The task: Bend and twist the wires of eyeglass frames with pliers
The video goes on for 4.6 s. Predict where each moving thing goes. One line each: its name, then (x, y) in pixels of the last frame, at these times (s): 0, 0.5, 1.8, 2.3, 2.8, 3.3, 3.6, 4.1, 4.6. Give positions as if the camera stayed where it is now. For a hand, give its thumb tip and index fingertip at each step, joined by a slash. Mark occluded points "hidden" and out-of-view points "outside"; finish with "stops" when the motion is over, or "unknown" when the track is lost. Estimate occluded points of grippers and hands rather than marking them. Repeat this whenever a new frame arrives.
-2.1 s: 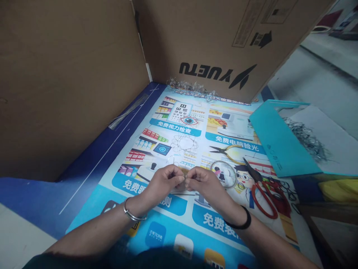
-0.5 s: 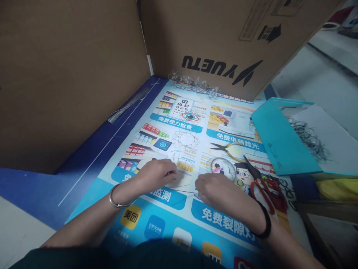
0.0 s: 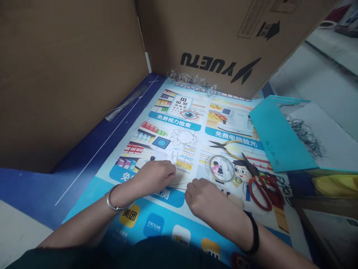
thin silver wire piece: (180, 188) (183, 189) (180, 187) (180, 186) (182, 183) (183, 177) (186, 169) stops
left hand: (172, 175)/(171, 179) (177, 195)/(178, 198) (174, 190)/(170, 197) (173, 190)/(172, 196) (173, 184)/(172, 189) (176, 181)/(175, 186) (174, 171)/(177, 175) (185, 169)/(182, 171) (181, 164)/(179, 166)
right hand: (194, 196)/(193, 202) (193, 197)/(190, 202) (190, 195)/(188, 200) (192, 192)/(187, 197) (192, 185)/(189, 192) (193, 182)/(189, 188) (193, 173)/(190, 177) (186, 169)/(187, 170) (187, 170)/(186, 171)

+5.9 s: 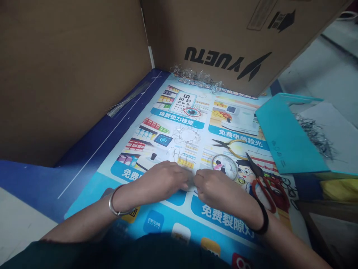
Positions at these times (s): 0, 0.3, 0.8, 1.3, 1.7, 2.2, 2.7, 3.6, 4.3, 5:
yellow-handled needle-nose pliers: (227, 145) (227, 145) (227, 145) (227, 145) (227, 145) (227, 145) (227, 145) (228, 143) (232, 132) (217, 152)
thin silver wire piece: (192, 179) (192, 180) (189, 174) (189, 169) (187, 169) (188, 169) (189, 169) (180, 157) (194, 145) (192, 148)
left hand: (184, 184)/(185, 187) (184, 183)/(183, 186) (183, 181)/(183, 182) (175, 171)/(179, 174) (186, 169)/(185, 171) (189, 167)/(185, 170) (188, 170)/(187, 174) (180, 151)/(179, 153) (197, 139)/(194, 145) (190, 137)/(189, 145)
right hand: (202, 185)/(200, 188) (199, 185)/(199, 188) (198, 179)/(196, 184) (193, 174)/(190, 180) (188, 172)/(190, 174) (187, 172)/(191, 173) (187, 175)/(189, 178) (240, 151)/(230, 140) (236, 143)/(234, 136) (215, 154)/(218, 147)

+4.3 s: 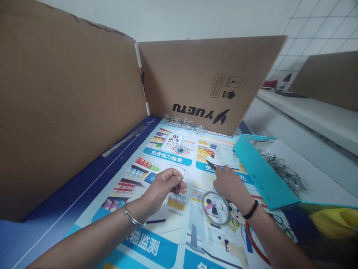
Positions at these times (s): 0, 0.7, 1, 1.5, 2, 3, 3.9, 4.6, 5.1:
yellow-handled needle-nose pliers: (217, 168) (204, 189) (200, 194) (198, 195) (198, 195) (198, 196) (198, 197) (197, 192) (191, 200)
thin silver wire piece: (180, 183) (180, 186) (181, 189) (180, 190) (179, 191) (180, 192) (182, 188) (180, 186) (178, 193)
left hand: (183, 177)/(181, 183) (177, 175)/(177, 183) (179, 178)/(179, 187) (181, 180)/(179, 189) (182, 180)/(178, 189) (182, 182)/(178, 190) (178, 182)/(179, 188) (177, 182)/(178, 189) (179, 187)/(180, 192)
right hand: (222, 179)/(219, 172) (203, 192)/(203, 183) (202, 194)/(200, 187) (201, 195)/(198, 188) (202, 195)/(197, 189) (203, 196)/(198, 190) (194, 200)/(198, 197) (195, 194)/(198, 189) (196, 200)/(192, 194)

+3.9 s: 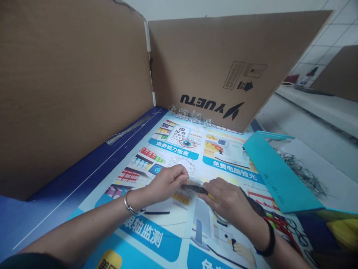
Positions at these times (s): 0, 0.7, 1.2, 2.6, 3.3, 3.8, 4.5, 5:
yellow-handled needle-nose pliers: (206, 192) (205, 187) (199, 195) (199, 194) (200, 196) (219, 188) (216, 195) (208, 201)
left hand: (185, 176)/(186, 182) (184, 175)/(185, 183) (186, 180)/(186, 186) (184, 177)/(183, 187) (185, 181)/(185, 189) (178, 181)/(176, 186) (176, 184)/(176, 188) (180, 189)/(179, 191)
right hand: (201, 195)/(205, 193) (203, 190)/(206, 185) (204, 196)/(199, 189) (197, 197)/(198, 190) (196, 199)/(198, 194) (218, 191)/(225, 193) (217, 198)/(222, 198) (209, 205)/(214, 203)

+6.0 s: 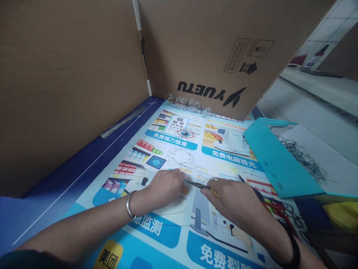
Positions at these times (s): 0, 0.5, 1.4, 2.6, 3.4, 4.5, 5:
yellow-handled needle-nose pliers: (206, 188) (203, 190) (211, 182) (207, 183) (205, 185) (207, 183) (197, 188)
thin silver wire piece: (186, 182) (186, 184) (188, 173) (185, 176) (185, 179) (184, 175) (185, 180)
left hand: (179, 182)/(179, 182) (178, 184)/(179, 182) (189, 177)/(188, 171) (187, 165)/(182, 173) (188, 167)/(183, 179) (183, 168)/(182, 175) (189, 172)/(184, 183)
right hand: (205, 188)/(214, 193) (203, 189)/(212, 197) (213, 182)/(221, 192) (206, 186)/(207, 176) (206, 187)/(206, 179) (204, 185)/(206, 176) (204, 189)/(198, 182)

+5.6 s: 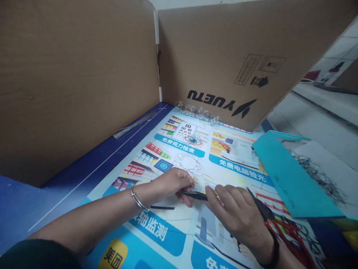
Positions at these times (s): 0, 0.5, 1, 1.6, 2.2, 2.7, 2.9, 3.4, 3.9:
yellow-handled needle-nose pliers: (205, 197) (205, 196) (206, 196) (210, 193) (234, 173) (238, 173) (235, 173) (218, 187) (215, 189)
thin silver wire piece: (194, 187) (193, 186) (193, 182) (192, 180) (215, 163) (217, 161) (209, 161) hidden hidden
left hand: (200, 179)/(192, 190) (196, 179)/(191, 188) (193, 176)/(191, 184) (189, 173)/(189, 180) (212, 170)/(212, 175) (215, 164)/(212, 168) (209, 156)/(210, 160) (173, 173)/(171, 176) (170, 172)/(168, 175)
right hand: (214, 200)/(207, 192) (212, 199)/(206, 190) (204, 198)/(208, 192) (209, 196)/(212, 189) (232, 178)/(232, 171) (235, 176)/(234, 169) (233, 176)/(232, 170) (217, 189)/(221, 186) (214, 191)/(218, 188)

